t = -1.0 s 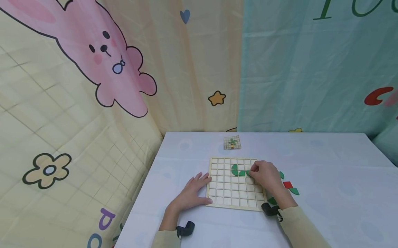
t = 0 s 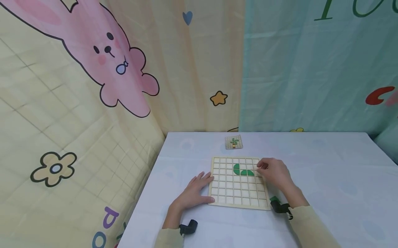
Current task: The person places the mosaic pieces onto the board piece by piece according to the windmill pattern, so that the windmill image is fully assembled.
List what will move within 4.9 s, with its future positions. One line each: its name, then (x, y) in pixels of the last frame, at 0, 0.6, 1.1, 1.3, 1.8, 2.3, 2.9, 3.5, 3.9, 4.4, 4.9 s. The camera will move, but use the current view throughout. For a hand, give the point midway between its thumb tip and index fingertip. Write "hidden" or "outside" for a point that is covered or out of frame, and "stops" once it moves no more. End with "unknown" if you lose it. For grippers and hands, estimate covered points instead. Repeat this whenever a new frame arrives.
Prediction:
green quarter-circle mosaic piece: (283, 175) (283, 175) (283, 175) (283, 175) (283, 174) (283, 173) (282, 172) (278, 172) (274, 172) (269, 171) (264, 170)
right hand: (257, 170) (267, 167) (275, 167) (279, 167) (280, 172) (281, 174) (281, 174) (278, 172) (274, 171) (268, 169) (264, 170)

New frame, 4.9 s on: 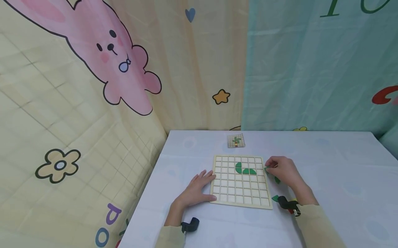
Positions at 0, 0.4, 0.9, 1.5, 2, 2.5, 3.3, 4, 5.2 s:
green quarter-circle mosaic piece: (267, 169) (262, 170) (256, 171) (246, 172) (242, 175) (239, 176) stops
right hand: (266, 169) (262, 169) (255, 170) (247, 172) (242, 173) (239, 175) (237, 176) (242, 173) (275, 168)

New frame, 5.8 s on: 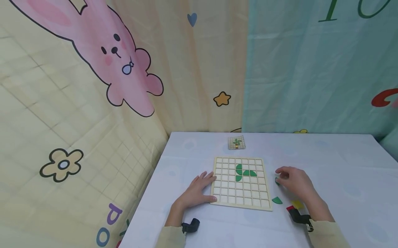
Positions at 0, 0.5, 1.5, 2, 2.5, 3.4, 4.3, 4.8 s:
green quarter-circle mosaic piece: (277, 180) (278, 179) (277, 180) (276, 180) (276, 180) (274, 178) (264, 174) (258, 174)
right hand: (276, 179) (277, 181) (276, 182) (276, 182) (275, 182) (273, 180) (264, 176) (259, 175)

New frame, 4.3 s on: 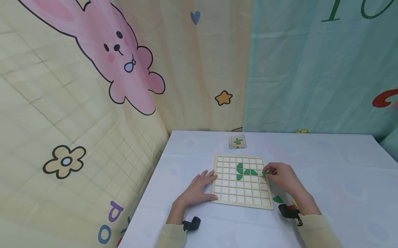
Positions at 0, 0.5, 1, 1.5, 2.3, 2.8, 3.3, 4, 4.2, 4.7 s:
green quarter-circle mosaic piece: (265, 173) (259, 173) (253, 173) (247, 173) (239, 173) (235, 173) stops
right hand: (265, 175) (260, 174) (254, 173) (247, 173) (239, 174) (235, 174) (233, 175) stops

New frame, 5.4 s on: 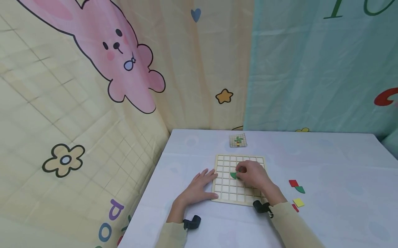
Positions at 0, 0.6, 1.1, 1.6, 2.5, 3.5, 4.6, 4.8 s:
right hand: (236, 174) (250, 168) (268, 168) (286, 168) (296, 177) (298, 189) stops

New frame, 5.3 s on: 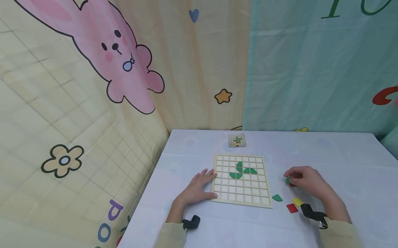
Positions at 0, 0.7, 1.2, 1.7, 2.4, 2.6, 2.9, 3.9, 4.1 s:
green quarter-circle mosaic piece: (288, 180) (277, 175) (267, 173) (261, 172) (253, 171) (250, 171) (247, 171) stops
right hand: (287, 181) (275, 175) (266, 173) (260, 171) (253, 171) (251, 172) (247, 174) (243, 176) (243, 176)

